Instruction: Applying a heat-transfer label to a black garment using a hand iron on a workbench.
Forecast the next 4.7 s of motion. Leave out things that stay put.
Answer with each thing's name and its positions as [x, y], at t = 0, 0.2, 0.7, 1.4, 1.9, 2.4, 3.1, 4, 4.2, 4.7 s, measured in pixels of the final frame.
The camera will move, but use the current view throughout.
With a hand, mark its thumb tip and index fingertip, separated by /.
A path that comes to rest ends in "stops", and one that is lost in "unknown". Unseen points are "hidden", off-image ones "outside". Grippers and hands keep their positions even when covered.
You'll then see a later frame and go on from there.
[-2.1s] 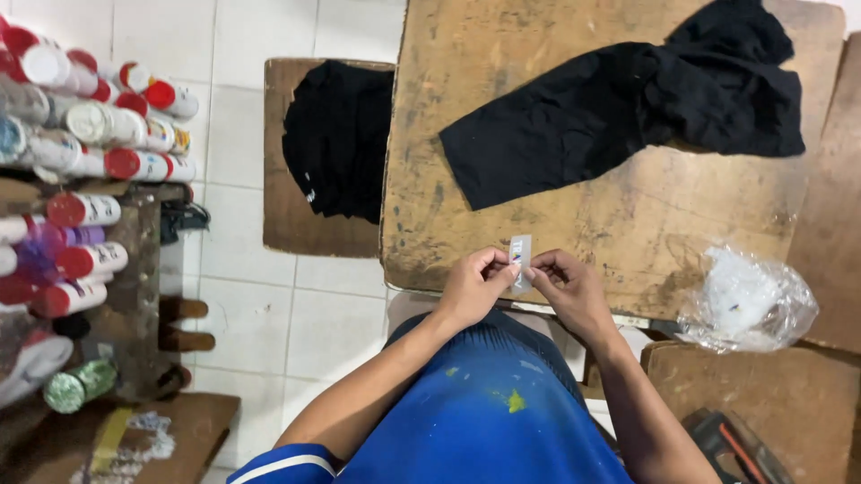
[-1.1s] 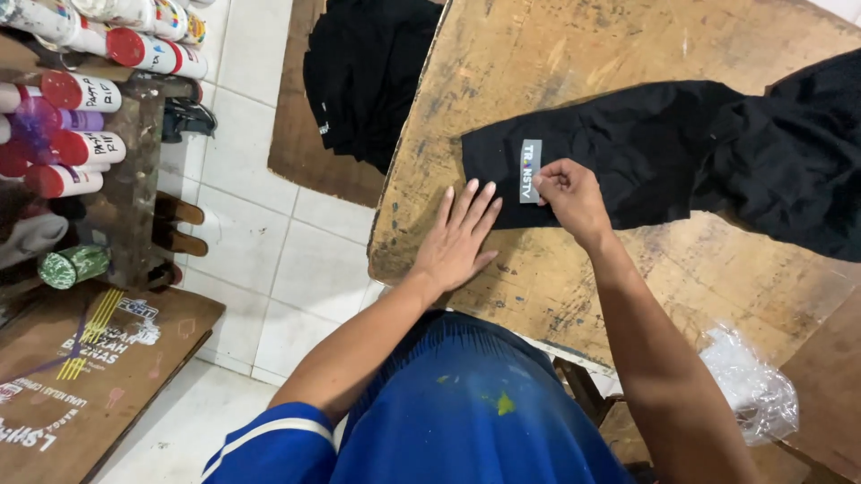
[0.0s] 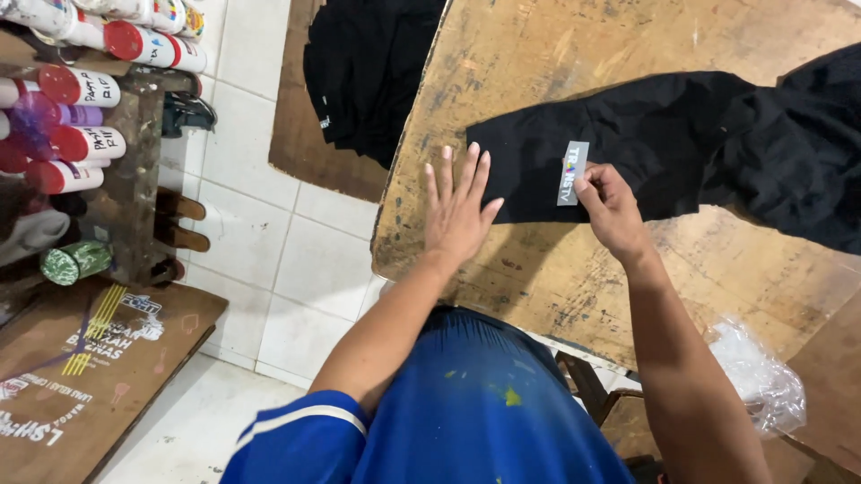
small heat-transfer label with white lettering: [573, 173] [576, 170] [487, 211] [486, 199] [485, 200] [488, 208] [498, 197] [581, 222] [541, 202] [525, 177]
left hand: [500, 200]/[486, 153] [492, 205]/[485, 154] [484, 220]/[477, 151] [483, 213]/[472, 129] [484, 217]/[465, 132] [483, 218]/[483, 139] [485, 216]/[470, 134] [485, 189]/[465, 135] [454, 227]/[425, 176] [504, 226]/[484, 171]
right hand: [579, 180]/[580, 184] [581, 175]/[583, 179] [496, 214]/[501, 207] [494, 205]/[501, 200] [493, 206]/[500, 203] [495, 216]/[503, 210] [505, 204]/[510, 203] [587, 227]/[586, 228] [545, 207]/[550, 205] [526, 189]/[524, 187]

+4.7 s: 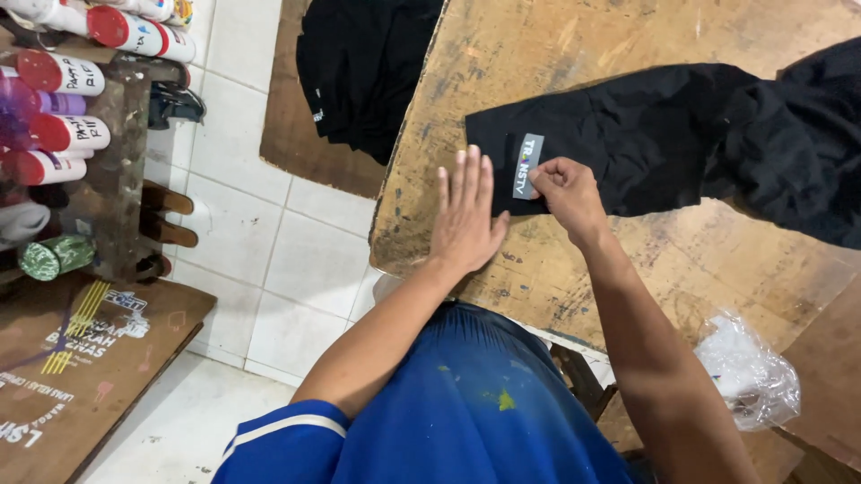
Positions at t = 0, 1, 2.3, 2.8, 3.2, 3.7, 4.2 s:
small heat-transfer label with white lettering: [529, 167] [514, 163] stops
left hand: [507, 216]/[488, 160] [523, 209]/[498, 151] [526, 207]/[498, 149] [526, 207]/[497, 149] [526, 208]/[498, 149] [446, 243]/[436, 204] [463, 255]/[465, 224]

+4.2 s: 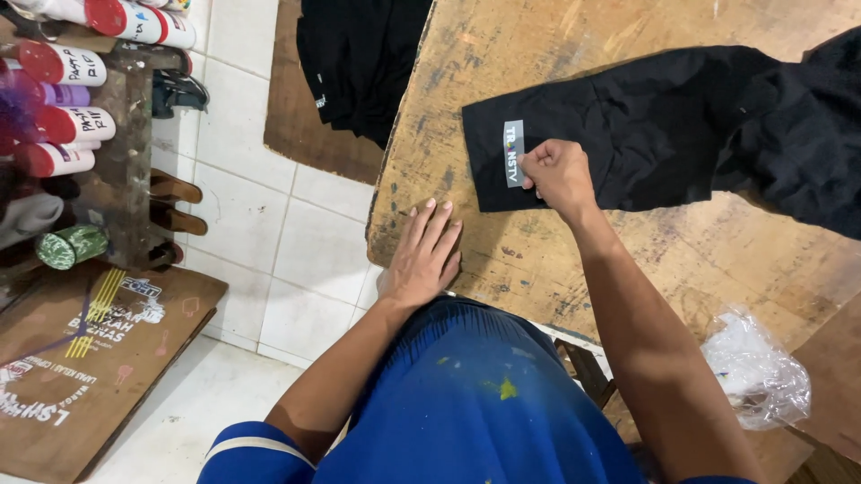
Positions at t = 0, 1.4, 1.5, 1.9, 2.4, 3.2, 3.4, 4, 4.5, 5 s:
left hand: [460, 252]/[461, 221] [469, 220]/[469, 186] [469, 220]/[469, 186] [469, 220]/[469, 187] [470, 220]/[470, 187] [469, 220]/[470, 188] [469, 219]/[470, 187] [498, 203]/[511, 160] [502, 204]/[520, 156] [500, 204]/[520, 158]
right hand: [523, 161]/[523, 171] [527, 162]/[528, 169] [526, 161]/[528, 169] [526, 161]/[527, 169] [526, 161]/[529, 168] [528, 161]/[529, 167] [528, 161]/[529, 166] [527, 161]/[528, 166] [544, 172]/[553, 170] [539, 210]/[525, 175]

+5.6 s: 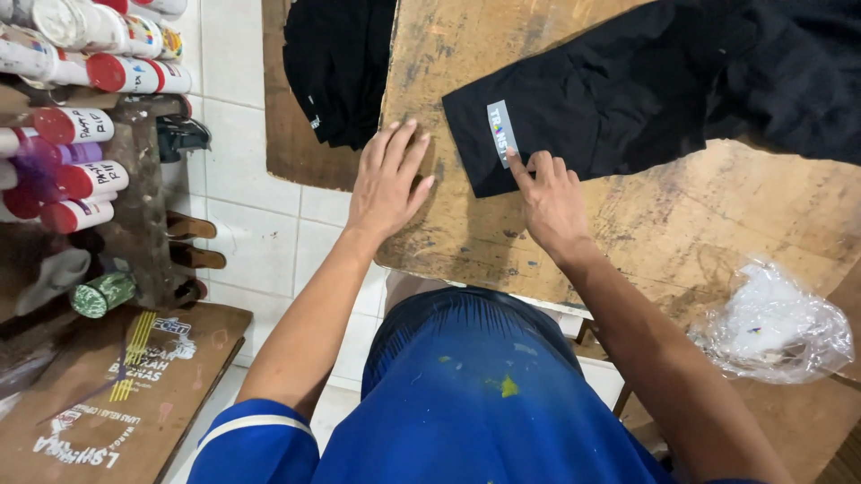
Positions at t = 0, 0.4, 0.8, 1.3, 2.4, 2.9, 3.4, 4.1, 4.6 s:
electric hand iron: hidden hidden hidden hidden hidden hidden [711, 480] outside outside
left hand: [434, 176]/[427, 134] [454, 190]/[449, 153] [446, 184]/[442, 147] [483, 185]/[498, 139] [442, 141]/[487, 120] [472, 165]/[500, 140] [477, 178]/[499, 150] [481, 188]/[505, 156] [477, 190]/[501, 153]
right hand: [532, 185]/[511, 157] [531, 184]/[511, 158] [533, 186]/[510, 159] [533, 186]/[511, 160] [534, 191]/[512, 160] [534, 191]/[513, 162] [565, 282]/[565, 243] [673, 471]/outside outside

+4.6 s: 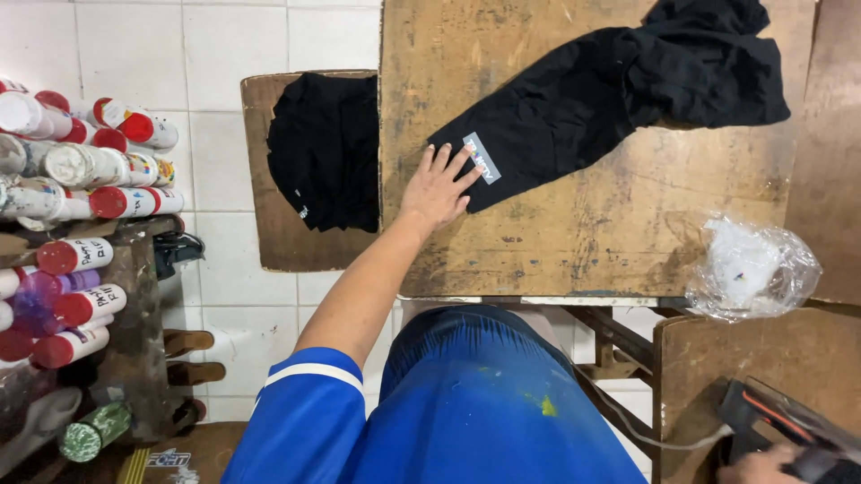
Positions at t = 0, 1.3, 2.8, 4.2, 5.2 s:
electric hand iron: [794, 437] [528, 184] [512, 172] [494, 136] [497, 145]
left hand: [469, 198]/[482, 166] [461, 191]/[476, 164] [460, 171]/[463, 129] [450, 193]/[433, 156] [451, 195]/[435, 156]
right hand: [802, 446]/[795, 455] [524, 202]/[552, 199] [512, 190]/[538, 189] [496, 164]/[522, 160] [496, 169]/[523, 165]

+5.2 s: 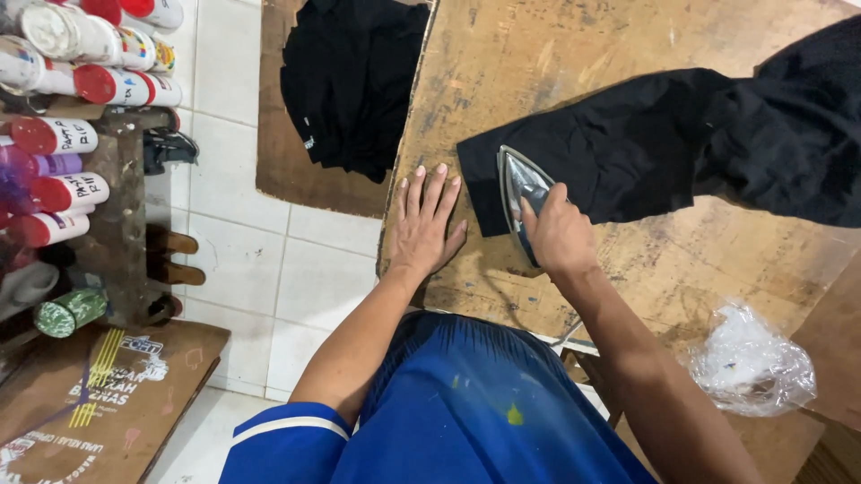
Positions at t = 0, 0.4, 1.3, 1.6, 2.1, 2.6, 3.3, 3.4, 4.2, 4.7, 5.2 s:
electric hand iron: [531, 208] [533, 212] [541, 245] [544, 255] [532, 218] [528, 208] [524, 190] [522, 189] [526, 209] [529, 208] [540, 254]
left hand: [465, 220]/[459, 177] [465, 222]/[459, 179] [466, 224]/[460, 181] [467, 224]/[460, 181] [465, 225]/[458, 181] [465, 222]/[458, 178] [609, 253]/[615, 218] [607, 258]/[598, 227] [610, 283]/[612, 249] [607, 283]/[604, 249] [506, 327]/[515, 291]
right hand: [522, 204]/[554, 207] [524, 207]/[553, 210] [529, 246]/[558, 246] [534, 254]/[565, 255] [526, 219]/[557, 222] [522, 204]/[551, 207] [529, 207]/[555, 209] [532, 209]/[557, 210] [551, 266]/[571, 264] [542, 243]/[562, 241] [530, 252]/[558, 252]

